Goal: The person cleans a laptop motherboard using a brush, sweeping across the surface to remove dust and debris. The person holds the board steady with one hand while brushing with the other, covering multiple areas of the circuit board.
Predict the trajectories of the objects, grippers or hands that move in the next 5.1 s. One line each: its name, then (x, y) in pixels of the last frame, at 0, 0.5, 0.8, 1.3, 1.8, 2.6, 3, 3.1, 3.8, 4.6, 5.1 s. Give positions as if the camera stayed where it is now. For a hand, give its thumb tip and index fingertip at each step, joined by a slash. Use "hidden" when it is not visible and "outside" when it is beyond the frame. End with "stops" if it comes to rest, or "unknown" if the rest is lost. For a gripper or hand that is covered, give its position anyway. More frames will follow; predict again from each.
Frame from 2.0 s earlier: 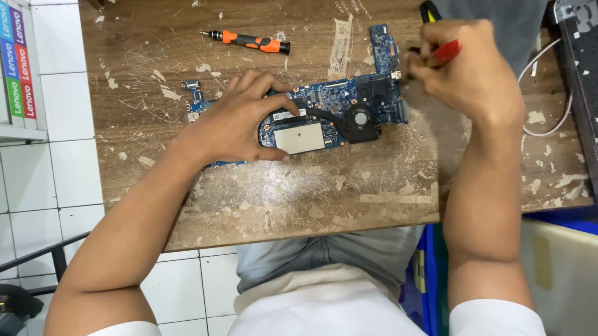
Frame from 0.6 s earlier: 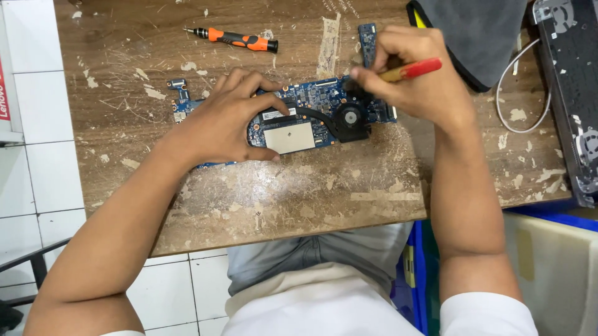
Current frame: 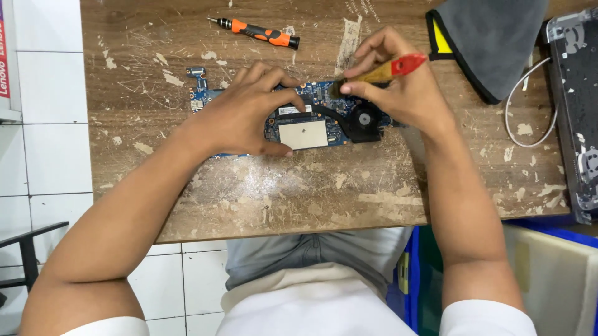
wooden brush with red-tipped handle: (378, 74) (389, 61) (372, 74) (372, 78) (382, 80) (375, 92) (364, 86) (372, 88) (347, 104) (344, 92) (336, 98)
right hand: (344, 90)/(359, 59) (361, 68)/(378, 61) (343, 93)/(355, 80) (343, 94)/(355, 90) (356, 88)/(372, 92) (353, 112)/(351, 109) (343, 105)/(343, 99) (353, 107)/(352, 103) (327, 118)/(324, 116) (324, 103)/(324, 99) (318, 107)/(317, 107)

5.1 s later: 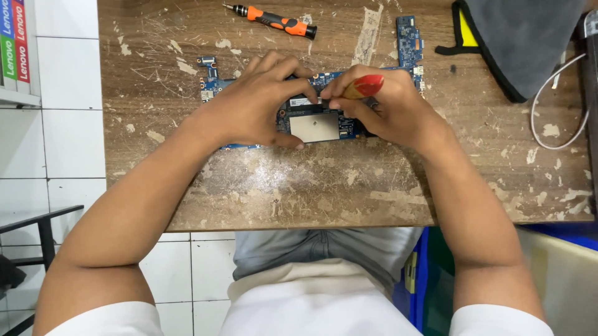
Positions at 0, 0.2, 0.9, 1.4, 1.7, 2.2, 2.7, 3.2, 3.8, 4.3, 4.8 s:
wooden brush with red-tipped handle: (353, 91) (370, 97) (365, 65) (327, 75) (242, 82) (305, 51) (260, 130) (282, 101) (289, 123) (283, 129) (306, 99)
left hand: (297, 153)/(314, 103) (296, 153)/(313, 104) (291, 132)/(305, 71) (227, 79)/(193, 87) (222, 81)/(196, 74) (227, 80)/(198, 80) (228, 79)/(201, 75) (231, 78)/(203, 68) (231, 81)/(202, 77) (227, 81)/(201, 74) (214, 71)/(196, 77)
right hand: (334, 100)/(333, 101) (356, 123)/(357, 112) (340, 82)/(347, 67) (311, 91)/(310, 86) (234, 98)/(230, 95) (292, 69)/(287, 66) (254, 151)/(248, 147) (267, 121)/(268, 115) (281, 148)/(283, 135) (278, 148)/(296, 136) (303, 119)/(318, 112)

